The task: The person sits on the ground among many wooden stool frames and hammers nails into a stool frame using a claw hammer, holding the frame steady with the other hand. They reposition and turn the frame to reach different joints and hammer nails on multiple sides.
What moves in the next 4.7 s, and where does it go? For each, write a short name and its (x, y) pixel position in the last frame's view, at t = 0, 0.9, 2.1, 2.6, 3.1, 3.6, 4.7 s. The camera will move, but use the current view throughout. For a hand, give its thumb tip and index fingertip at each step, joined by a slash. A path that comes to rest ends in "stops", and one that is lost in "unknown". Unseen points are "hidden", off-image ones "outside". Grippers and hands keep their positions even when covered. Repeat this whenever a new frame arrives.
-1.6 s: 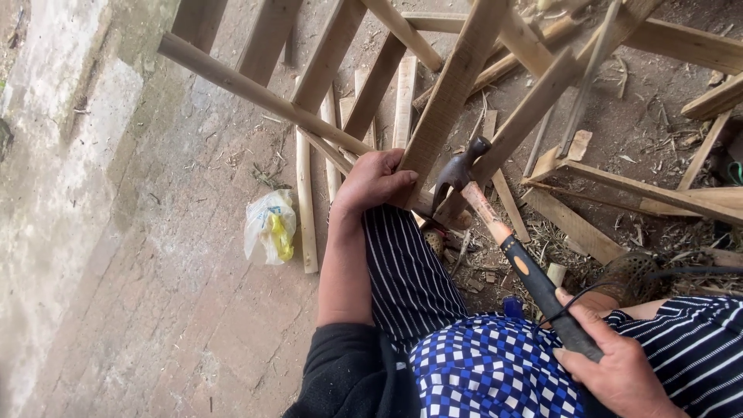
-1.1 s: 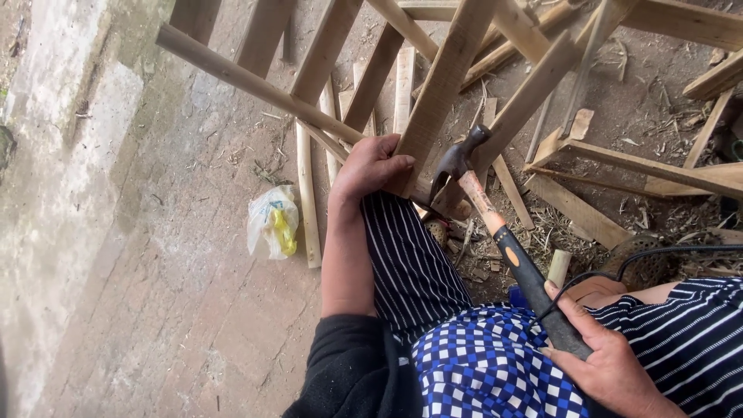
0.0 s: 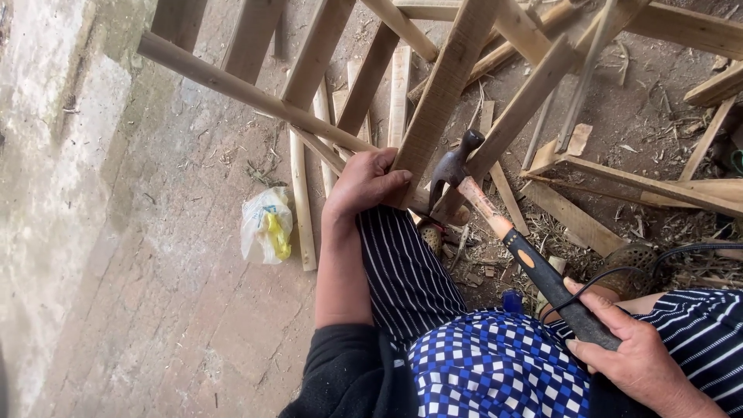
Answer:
claw hammer with black grip: (512, 239) (516, 231) (502, 241) (508, 238) (510, 238) (517, 237) (526, 227)
small wooden chair frame with slatted back: (369, 70) (366, 70) (358, 79) (354, 80) stops
left hand: (405, 180)/(391, 180) (404, 181)/(392, 181) (402, 177)/(390, 181) (402, 181)/(393, 181) (405, 183)/(395, 185) (408, 191)/(399, 185) (409, 192)/(406, 184)
right hand: (574, 353)/(573, 282) (591, 340)/(584, 269) (547, 343)/(541, 288) (560, 337)/(545, 310) (566, 332)/(563, 271) (579, 329)/(568, 263) (604, 310)/(586, 247)

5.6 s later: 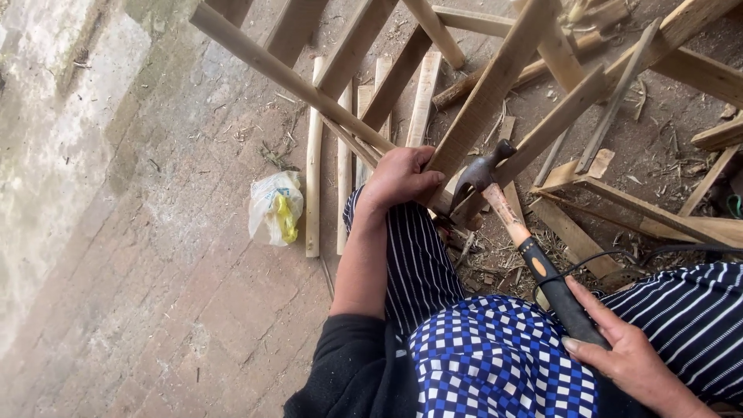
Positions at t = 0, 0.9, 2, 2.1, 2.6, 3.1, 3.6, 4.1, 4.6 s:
claw hammer with black grip: (528, 245) (541, 225) (512, 247) (512, 245) (514, 249) (514, 250) (519, 245) (523, 240) (519, 237)
left hand: (438, 181)/(428, 178) (433, 183)/(423, 179) (432, 168)/(430, 163) (428, 170)/(426, 167) (428, 175)/(419, 175) (428, 172)/(422, 171) (429, 173)/(425, 171) (429, 173)/(426, 171) (427, 173)/(419, 173)
right hand: (570, 350)/(571, 279) (616, 303)/(595, 242) (532, 347)/(545, 278) (534, 350)/(542, 280) (546, 350)/(553, 282) (549, 343)/(554, 287) (563, 335)/(562, 273) (573, 329)/(569, 265) (567, 337)/(566, 272)

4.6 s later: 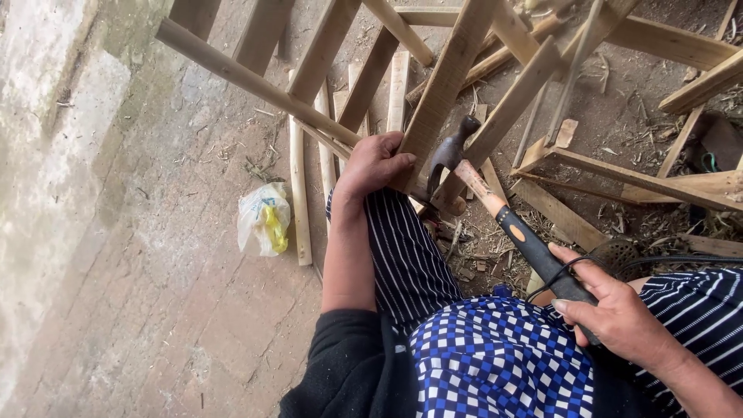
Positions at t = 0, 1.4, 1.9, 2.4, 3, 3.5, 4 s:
claw hammer with black grip: (505, 216) (500, 230) (503, 232) (512, 223) (521, 212) (511, 224) (518, 196)
right hand: (562, 308)/(554, 245) (540, 332)/(541, 265) (546, 339)/(545, 265) (571, 331)/(562, 256) (601, 304)/(580, 233) (572, 321)/(565, 259) (560, 295)/(559, 239)

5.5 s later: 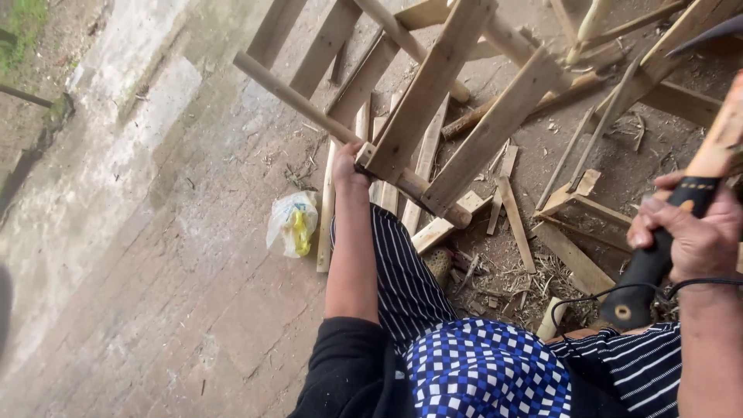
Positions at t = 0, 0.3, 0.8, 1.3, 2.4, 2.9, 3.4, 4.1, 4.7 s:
claw hammer with black grip: (699, 186) (632, 188) (556, 205) (561, 215) (549, 230) (548, 223) (549, 221) (554, 224) (559, 223)
small wooden chair frame with slatted back: (401, 99) (397, 89) (403, 100) (408, 86) (401, 92) (411, 101) (393, 108) (390, 112) (391, 101)
left hand: (355, 143)/(357, 138) (361, 152)/(356, 147) (392, 168)/(354, 161) (369, 147)/(353, 149) (368, 137)/(355, 142) (384, 149)/(343, 129) (334, 141)/(326, 157) (333, 128)/(310, 131) (327, 126)/(316, 116)
right hand: (651, 207)/(662, 183) (600, 211)/(604, 197) (541, 231)/(543, 220) (546, 238)/(550, 222) (537, 254)/(539, 238) (533, 244)/(537, 231) (537, 246)/(542, 233) (545, 251)/(548, 236) (548, 246)/(548, 237)

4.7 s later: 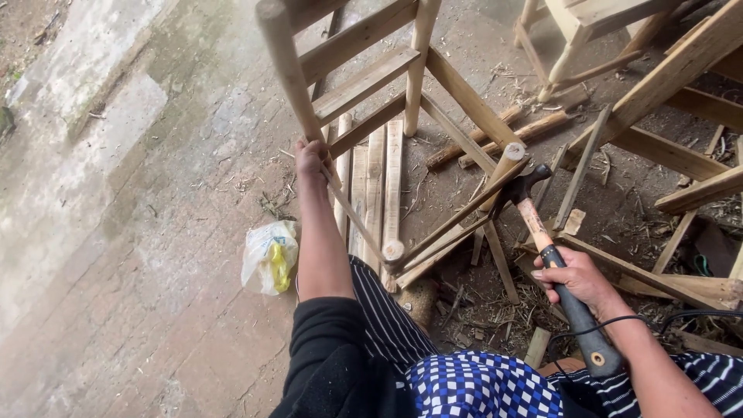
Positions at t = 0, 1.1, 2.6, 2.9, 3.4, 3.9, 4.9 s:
claw hammer with black grip: (549, 252) (551, 230) (549, 246) (536, 283) (542, 310) (541, 321) (541, 321)
small wooden chair frame with slatted back: (389, 128) (469, 118) (472, 114) (475, 112) (474, 100) (475, 97) (470, 85)
larger wooden chair frame with plank rails: (656, 168) (656, 168) (656, 168) (656, 168) (656, 168) (680, 145) (667, 151)
left hand: (325, 147)/(313, 136) (388, 138)/(346, 95) (489, 200)/(436, 152) (469, 215)/(454, 162) (475, 189)/(474, 127) (488, 182)/(472, 117) (502, 156)/(475, 95)
right hand: (539, 273)/(537, 265) (533, 251)/(537, 237) (533, 265)/(537, 256) (526, 302)/(531, 300) (532, 317)/(539, 317) (686, 236)/(731, 231) (673, 259)/(718, 234)

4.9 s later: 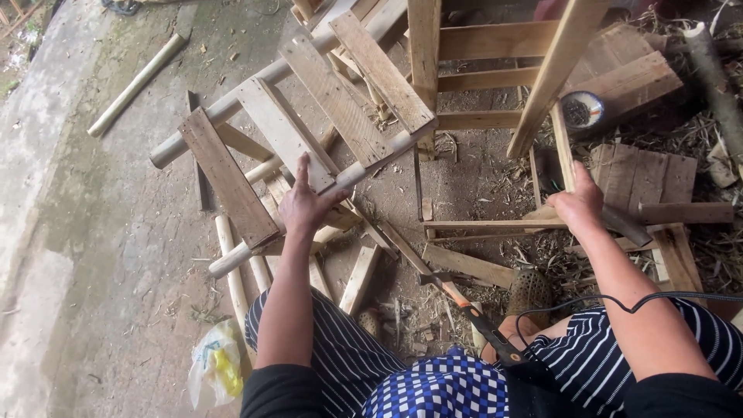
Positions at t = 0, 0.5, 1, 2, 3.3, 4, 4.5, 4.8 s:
small wooden chair frame with slatted back: (293, 151) (305, 160) (307, 166) (309, 165) (300, 187) (311, 180) (311, 183) (306, 192)
larger wooden chair frame with plank rails: (493, 116) (497, 105) (491, 106) (437, 144) stops
left hand: (353, 193)/(305, 154) (354, 208)/(310, 162) (361, 216)/(318, 171) (254, 198)/(245, 201) (265, 239)/(234, 204) (323, 250)/(299, 240) (325, 255)/(303, 241) (317, 248)/(299, 234)
right hand: (547, 201)/(568, 163) (557, 184)/(578, 141) (549, 174)/(578, 142) (443, 184)/(446, 164) (422, 216)/(414, 206) (446, 180)/(439, 167) (441, 191)/(446, 161) (450, 273)/(446, 274)

